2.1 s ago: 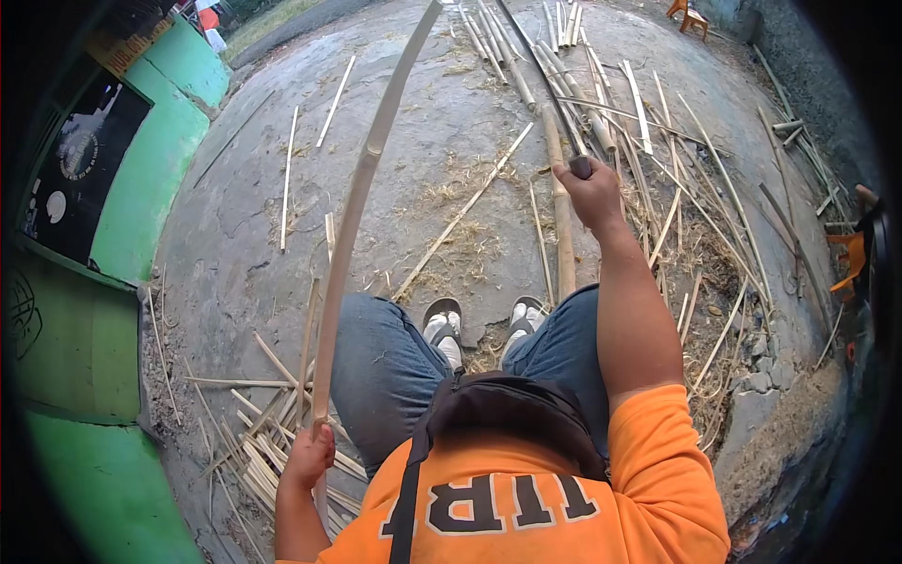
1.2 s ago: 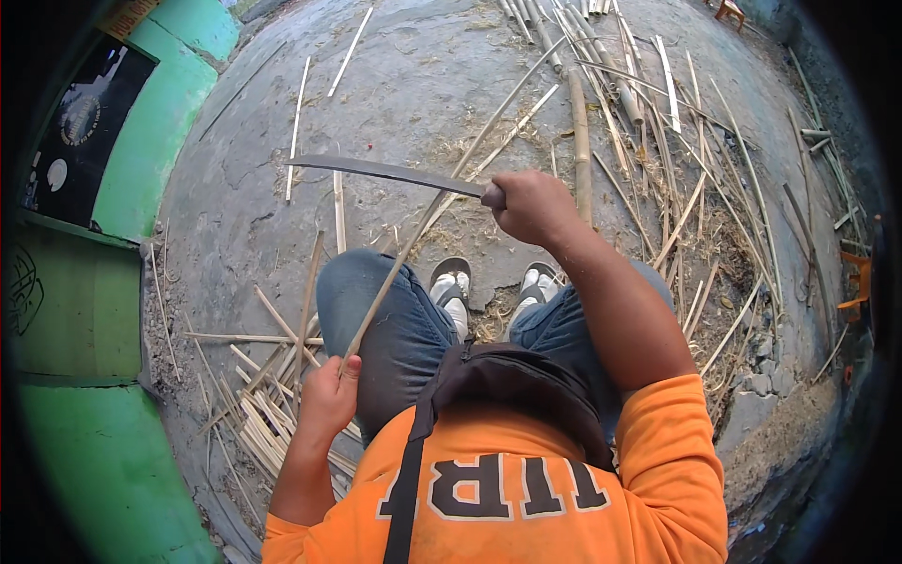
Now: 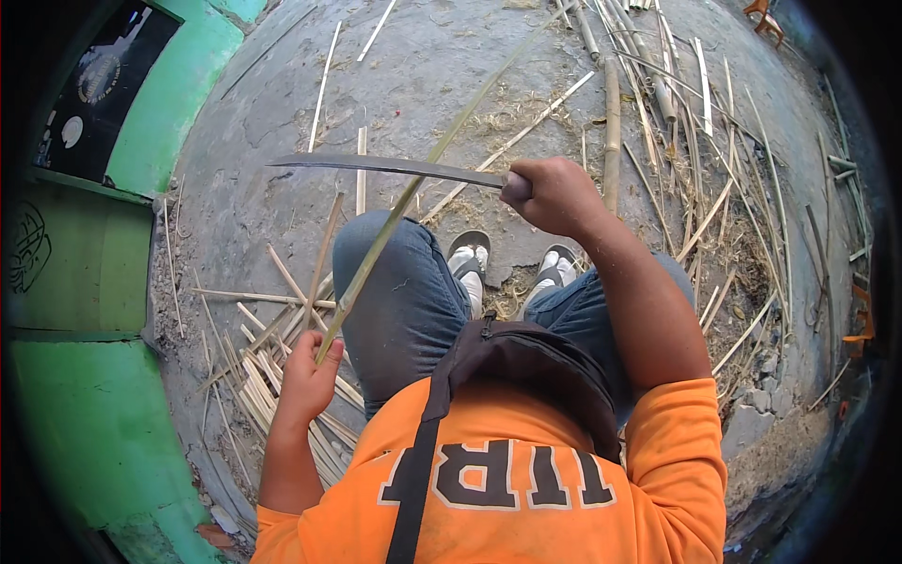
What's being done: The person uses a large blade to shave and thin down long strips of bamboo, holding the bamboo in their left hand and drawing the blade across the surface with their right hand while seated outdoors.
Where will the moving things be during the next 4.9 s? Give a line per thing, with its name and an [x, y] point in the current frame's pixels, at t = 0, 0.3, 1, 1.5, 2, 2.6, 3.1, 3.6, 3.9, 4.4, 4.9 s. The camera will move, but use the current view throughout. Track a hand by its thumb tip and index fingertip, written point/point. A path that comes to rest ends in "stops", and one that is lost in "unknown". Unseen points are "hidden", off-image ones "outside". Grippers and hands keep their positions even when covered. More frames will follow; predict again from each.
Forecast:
long bamboo strip: [404, 202] [425, 217] [413, 206] [409, 205] [408, 209] [405, 211] [413, 206] [410, 196] [409, 204] stops
machete with wooden handle: [403, 166] [409, 165] [396, 199] [399, 173] [387, 184] [374, 193] [385, 194] [358, 214] [354, 234] [356, 209] [367, 190]
left hand: [341, 339]/[331, 341] [347, 346]/[324, 339] [359, 336]/[354, 354] stops
right hand: [512, 192]/[518, 182] [513, 191]/[531, 183] [501, 210]/[515, 197] [511, 195]/[510, 193] [499, 202]/[500, 201] [491, 211]/[495, 207] [490, 214]/[498, 184] [458, 228]/[471, 198] [453, 244]/[463, 209] [460, 223]/[468, 190] [465, 214]/[476, 183]

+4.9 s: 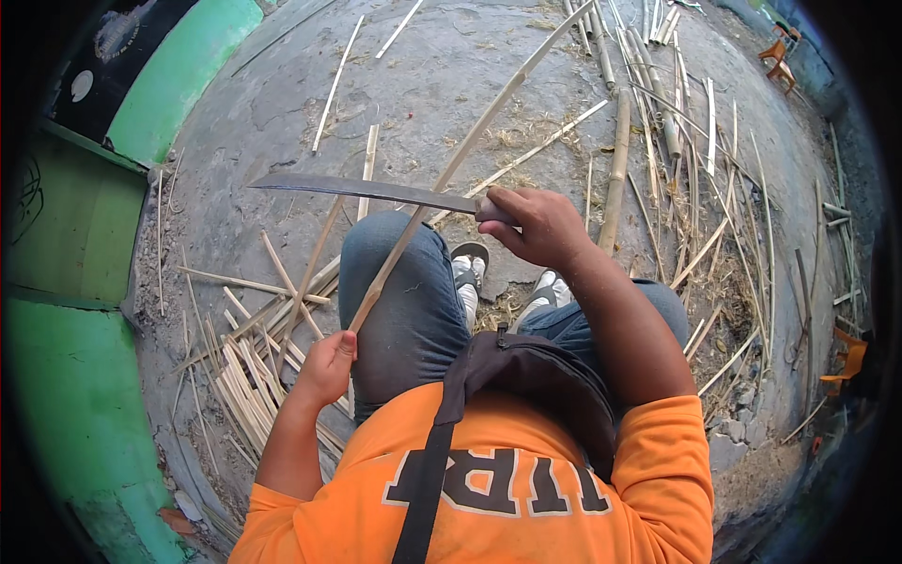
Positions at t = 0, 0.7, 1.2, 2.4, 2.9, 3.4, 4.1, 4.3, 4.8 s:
machete with wooden handle: [386, 192] [381, 193] [406, 159] [395, 180] [393, 192] [392, 214] [424, 148] [377, 238] [383, 216]
left hand: [351, 330]/[351, 356] [348, 329]/[351, 359] [348, 326]/[351, 358] [348, 330]/[349, 358] [354, 332]/[352, 355] [367, 338]/[351, 354] stops
right hand: [482, 227]/[494, 199] [487, 223]/[493, 193] [497, 207]/[507, 177] [497, 215]/[504, 183] [489, 223]/[500, 193] [508, 222]/[517, 211] [526, 184]/[535, 185] [499, 229]/[508, 223] [501, 220]/[507, 213]

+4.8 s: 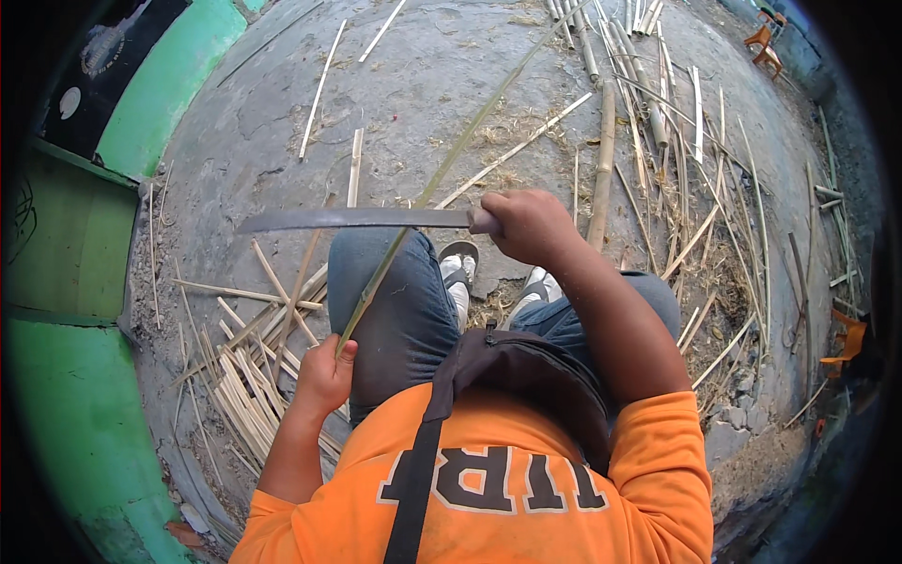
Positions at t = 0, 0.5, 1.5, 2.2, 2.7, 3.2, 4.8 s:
machete with wooden handle: [372, 217] [361, 218] [368, 220] [355, 234] [375, 193] [373, 194] [466, 92]
left hand: [357, 339]/[342, 355] [338, 331]/[343, 362] [341, 324]/[345, 359] stops
right hand: [490, 217]/[496, 210] [482, 225]/[488, 216] [487, 208]/[494, 203] [473, 218]/[481, 216] [496, 205]/[503, 197] [491, 206]/[497, 199] [545, 164]/[550, 163]

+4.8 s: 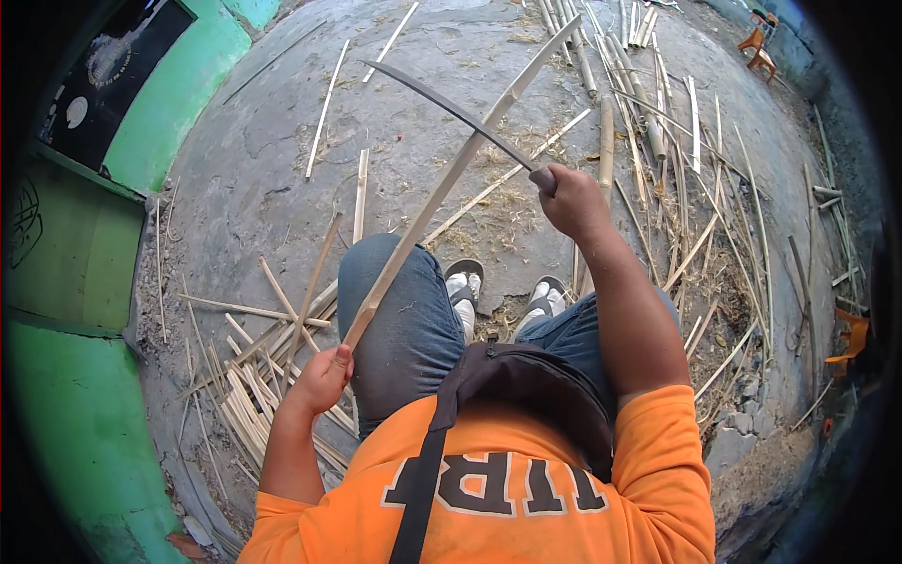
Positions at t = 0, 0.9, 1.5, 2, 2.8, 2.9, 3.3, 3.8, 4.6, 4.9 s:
machete with wooden handle: [462, 114] [396, 185] [433, 148] [443, 135] [398, 184] [386, 207] [426, 145] [404, 182] [394, 183] [392, 188]
right hand: [540, 182]/[545, 180] [505, 214]/[511, 212] [524, 199]/[528, 196] [528, 191]/[535, 193] [505, 219]/[511, 213] [501, 223]/[508, 217] [520, 198]/[529, 195] [510, 209]/[520, 205] [486, 226]/[510, 214] [485, 222]/[507, 209]

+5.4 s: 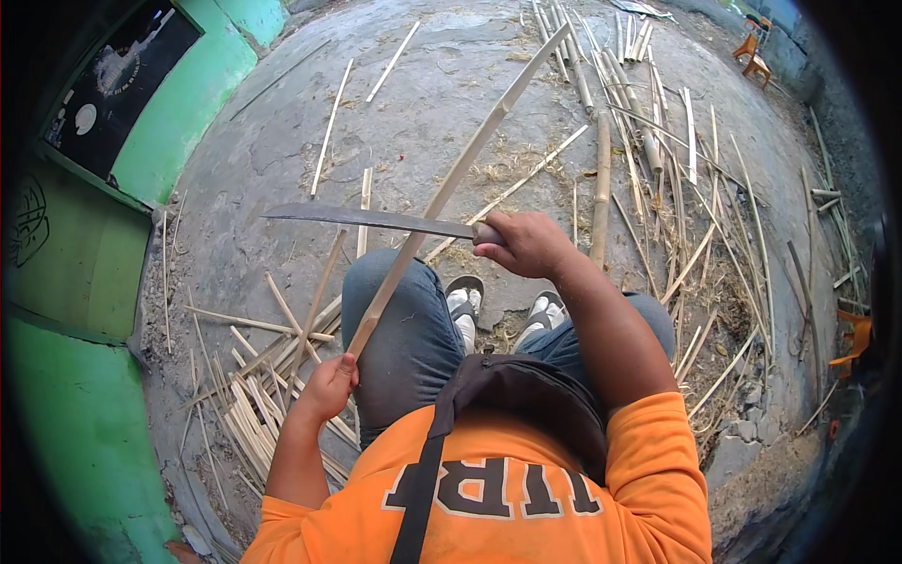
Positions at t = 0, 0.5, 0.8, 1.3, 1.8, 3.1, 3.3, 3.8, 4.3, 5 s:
machete with wooden handle: [385, 220] [395, 207] [387, 205] [393, 196] [402, 184] [383, 228] [396, 207] [377, 243] [396, 204] [395, 203]
right hand: [475, 248]/[496, 231] [481, 241]/[502, 226] [475, 244]/[497, 229] [479, 242]/[501, 231] [485, 240]/[506, 228] [490, 248]/[499, 239] [502, 229]/[508, 223] [491, 247]/[495, 240] stops

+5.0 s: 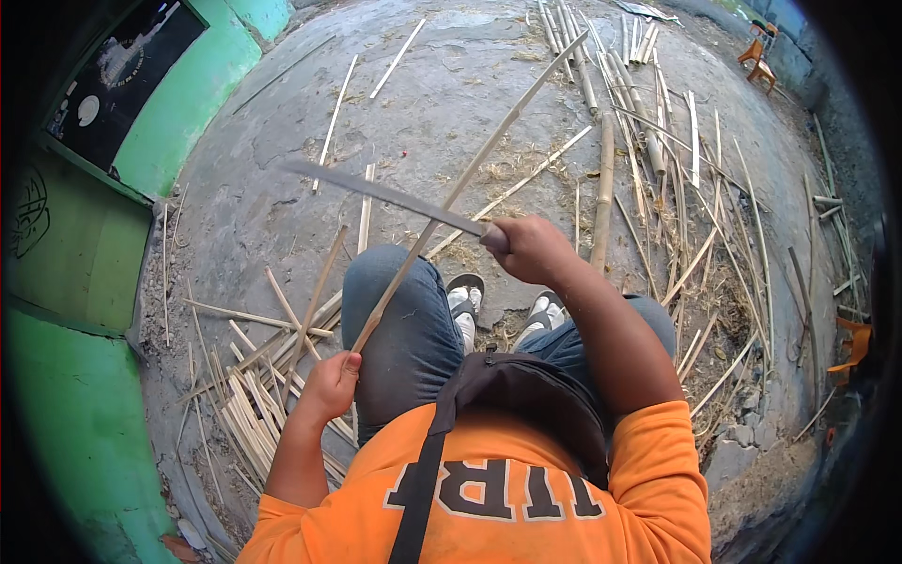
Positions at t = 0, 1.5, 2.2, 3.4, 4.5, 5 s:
long bamboo strip: [428, 230] [428, 230] [420, 228] [416, 221] [407, 232] [408, 242]
machete with wooden handle: [399, 199] [370, 258] [355, 246] [379, 227] [385, 235] [402, 228]
left hand: [360, 351]/[356, 369] [359, 352]/[355, 368] [354, 353]/[353, 368] [349, 345]/[353, 372] stops
right hand: [495, 244]/[497, 236] [485, 256]/[485, 248] [472, 235]/[477, 231] [494, 244]/[496, 238] [498, 242]/[497, 235] [510, 235]/[510, 231]

